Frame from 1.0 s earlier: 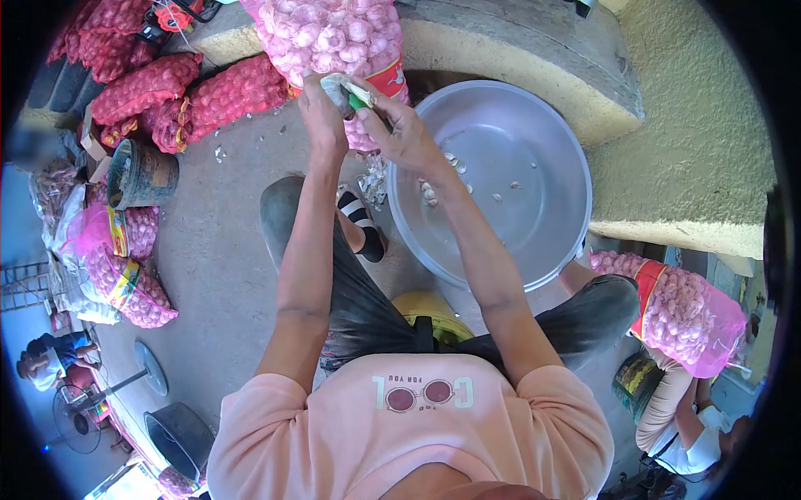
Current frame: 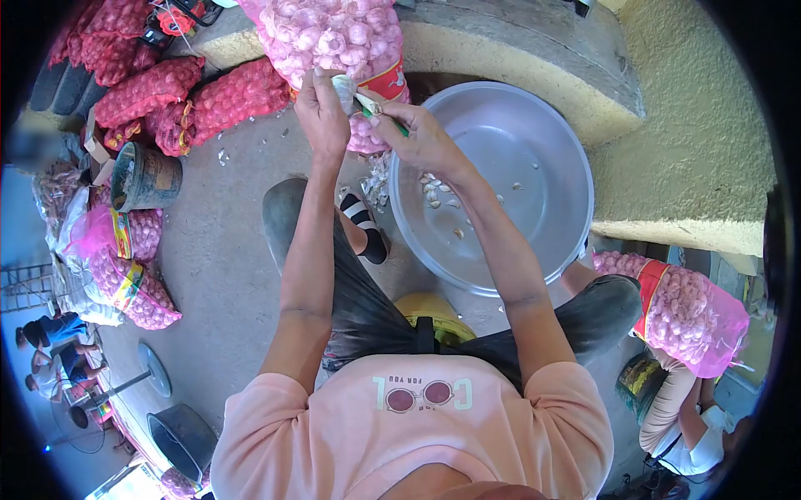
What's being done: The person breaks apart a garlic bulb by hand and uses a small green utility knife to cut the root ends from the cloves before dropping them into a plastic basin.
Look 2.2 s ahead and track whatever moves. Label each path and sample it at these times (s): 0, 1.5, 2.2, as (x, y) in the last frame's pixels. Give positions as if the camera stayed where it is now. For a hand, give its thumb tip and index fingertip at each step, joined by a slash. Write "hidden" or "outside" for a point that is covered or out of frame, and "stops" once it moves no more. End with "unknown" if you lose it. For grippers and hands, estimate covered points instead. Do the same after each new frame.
white garlic bulb: (344, 94) (372, 97) (360, 87)
small green utility knife: (386, 120) (404, 90) (398, 74)
left hand: (317, 71)/(342, 78) (350, 71)/(380, 75) (374, 78)/(354, 77)
right hand: (375, 120)/(367, 119) (379, 99)/(384, 83) (378, 72)/(374, 77)

